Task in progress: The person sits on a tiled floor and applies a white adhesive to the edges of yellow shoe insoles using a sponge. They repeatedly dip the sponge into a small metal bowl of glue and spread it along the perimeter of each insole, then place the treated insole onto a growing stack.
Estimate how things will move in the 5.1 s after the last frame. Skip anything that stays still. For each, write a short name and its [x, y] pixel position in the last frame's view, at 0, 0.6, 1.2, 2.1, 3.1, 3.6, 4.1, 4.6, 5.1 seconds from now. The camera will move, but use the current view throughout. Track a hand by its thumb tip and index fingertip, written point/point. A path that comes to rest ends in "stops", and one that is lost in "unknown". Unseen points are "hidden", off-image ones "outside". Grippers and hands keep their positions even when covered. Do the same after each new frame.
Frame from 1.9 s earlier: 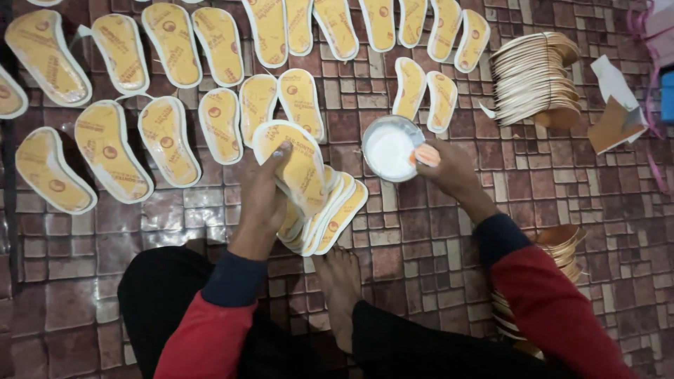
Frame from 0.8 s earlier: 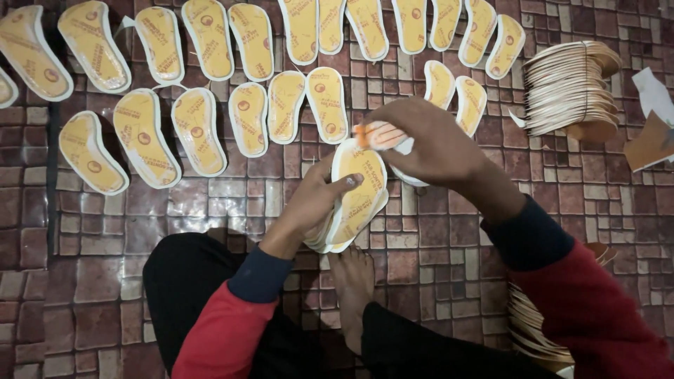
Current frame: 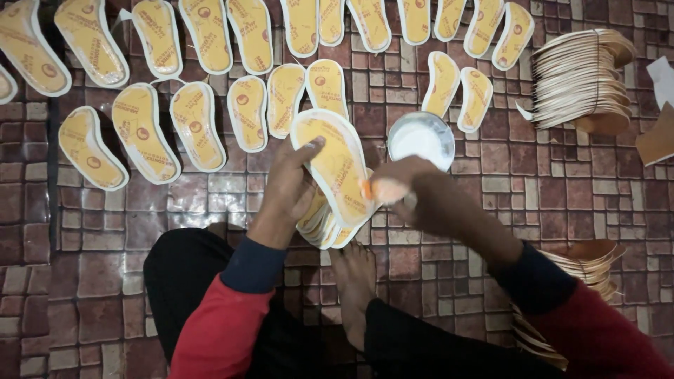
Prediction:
orange sponge: [383, 189] [385, 180] [400, 96] [442, 123] [462, 133] [412, 118] [437, 142] [399, 145] [385, 178]
yellow insole with white rim: [334, 166] [340, 164] [380, 91] [366, 89] stops
yellow insole with white rim: hidden hidden [346, 182] [346, 182] [347, 152] [348, 150] [351, 151] [360, 139] [357, 136]
small metal glue bowl: [420, 144] [420, 144] [420, 144] [420, 144] [420, 144] [425, 152] [432, 171] stops
left hand: [321, 141]/[319, 126] [324, 128]/[318, 124] [377, 75]/[361, 75] [356, 141]/[334, 144] [360, 168]/[329, 149] [352, 157]/[335, 143] [347, 159]/[336, 141] [353, 156]/[348, 130] [345, 154]/[342, 128]
right hand: [389, 201]/[369, 176] [384, 192]/[378, 178] [393, 96]/[402, 85] [431, 128]/[446, 108] [447, 141]/[460, 120] [404, 128]/[412, 110] [428, 149]/[432, 130] [380, 161]/[387, 124] [371, 200]/[373, 163]

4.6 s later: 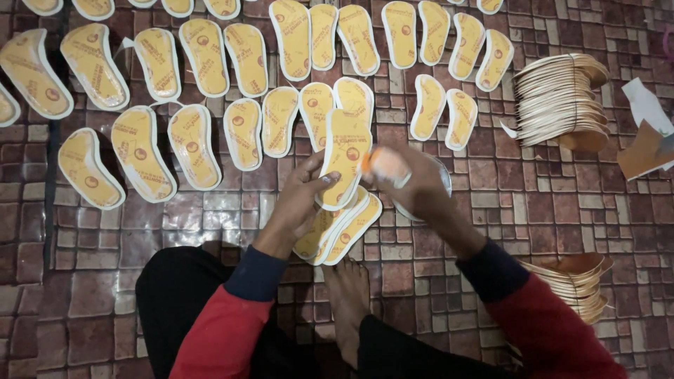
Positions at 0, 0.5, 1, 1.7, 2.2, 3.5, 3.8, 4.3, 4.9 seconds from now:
orange sponge: [382, 164] [369, 195] [366, 191] [324, 149] [350, 192] [369, 148] [319, 151] [340, 197] [350, 211]
yellow insole with white rim: [344, 159] [341, 156] [334, 155] [322, 191] [303, 178] [286, 161] [310, 189] [290, 173] [296, 175]
left hand: [338, 175]/[334, 150] [332, 173]/[329, 148] [334, 174]/[327, 143] [333, 173]/[328, 153] [304, 157]/[299, 141] [299, 147]/[289, 138] [327, 163]/[330, 157] [280, 149]/[278, 141] [276, 148]/[277, 143]
right hand: [364, 180]/[371, 145] [356, 216]/[358, 181] [352, 208]/[360, 175] [333, 164]/[308, 134] [352, 200]/[333, 179] [362, 161]/[363, 132] [319, 172]/[305, 133] [343, 207]/[323, 187] [352, 225]/[334, 205]

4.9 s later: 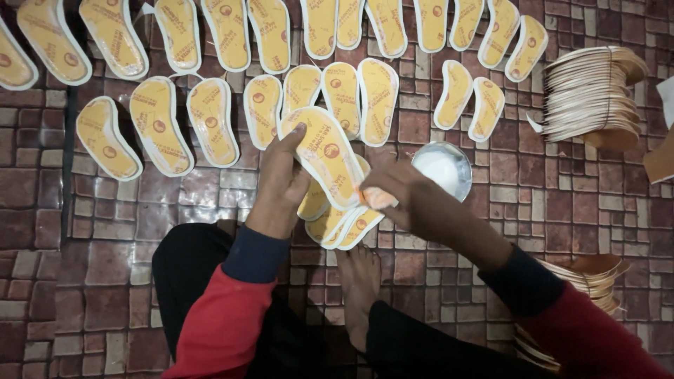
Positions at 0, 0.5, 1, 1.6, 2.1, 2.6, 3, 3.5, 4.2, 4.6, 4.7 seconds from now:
orange sponge: [376, 197] [379, 150] [435, 92] [452, 167] [472, 194] [448, 168] [408, 186] [398, 195] [387, 128] [373, 137] [379, 131]
yellow insole with white rim: [325, 157] [344, 163] [421, 101] stops
yellow insole with white rim: [318, 200] [318, 200] [343, 176] [371, 168] [416, 157] [428, 163] [416, 155] [407, 152] [377, 177] [376, 185] [371, 183]
left hand: [303, 127]/[303, 122] [328, 133]/[322, 128] [329, 198]/[308, 184] [355, 179]/[341, 175] [371, 161]/[363, 142] [379, 172]/[377, 145] [376, 172]/[374, 144] [376, 169]/[373, 139] [372, 162]/[369, 152] [363, 162]/[364, 148] [369, 159]/[368, 144]
right hand: [376, 212]/[360, 190] [360, 173]/[370, 137] [414, 103]/[443, 81] [439, 176]/[448, 155] [460, 202]/[469, 182] [437, 181]/[451, 156] [408, 182]/[417, 154] [389, 215]/[385, 183] [384, 147]/[382, 113] [378, 153]/[366, 120] [388, 146]/[371, 117]

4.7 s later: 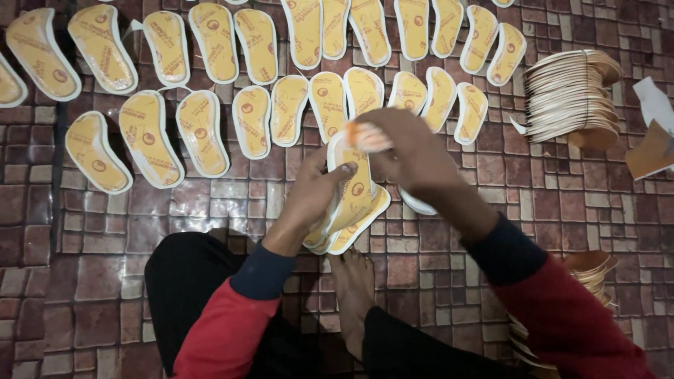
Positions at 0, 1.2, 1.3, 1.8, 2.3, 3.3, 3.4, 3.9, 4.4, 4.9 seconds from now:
orange sponge: [366, 137] [376, 183] [376, 185] [388, 157] [365, 128] [404, 175] [461, 137] [511, 126] [459, 162] [457, 189]
yellow insole with white rim: [349, 183] [326, 134] [323, 135] [327, 118] [344, 165] [374, 153] [444, 113] [507, 122] stops
yellow insole with white rim: [330, 218] [330, 218] [330, 218] [330, 218] [330, 218] [330, 218] [330, 218] [334, 209] [341, 189] [362, 165]
left hand: [357, 164]/[356, 150] [348, 155]/[343, 141] [344, 152]/[339, 137] [342, 158]/[316, 125] [358, 158]/[350, 142] [346, 156]/[341, 141] [354, 164]/[348, 144] [335, 216]/[323, 198] [340, 198]/[337, 182] [362, 169]/[356, 154]
right hand: [376, 151]/[358, 124] [372, 193]/[361, 169] [371, 196]/[361, 174] [380, 173]/[386, 139] [375, 145]/[355, 113] [409, 186]/[404, 156] [457, 147]/[468, 124] [501, 125]/[512, 118] [451, 172]/[457, 155] [449, 200]/[452, 178]

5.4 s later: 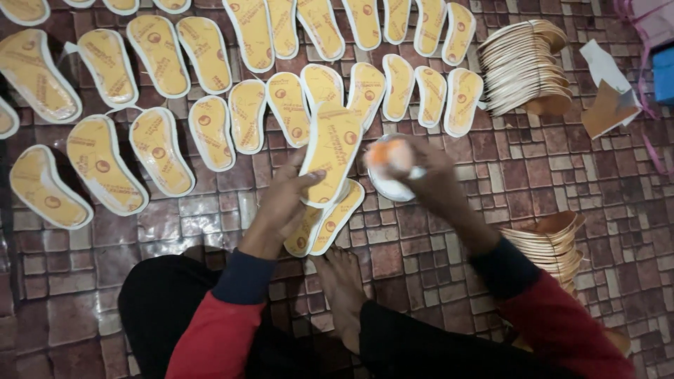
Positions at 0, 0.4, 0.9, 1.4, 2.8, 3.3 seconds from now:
orange sponge: [389, 156] [356, 181] [361, 146] [340, 129] [344, 163] [349, 134]
yellow insole with white rim: [331, 156] [324, 150] [295, 164] [311, 180] [285, 126] [283, 159]
left hand: [324, 174]/[319, 143] [320, 175]/[313, 140] [298, 152]/[282, 134] [319, 172]/[311, 143] [318, 154]/[307, 143] [288, 142]/[280, 135]
right hand: [382, 170]/[389, 143] [349, 185]/[351, 158] [358, 159]/[360, 130] [346, 146]/[327, 117] [350, 179]/[330, 154] [339, 155]/[339, 127]

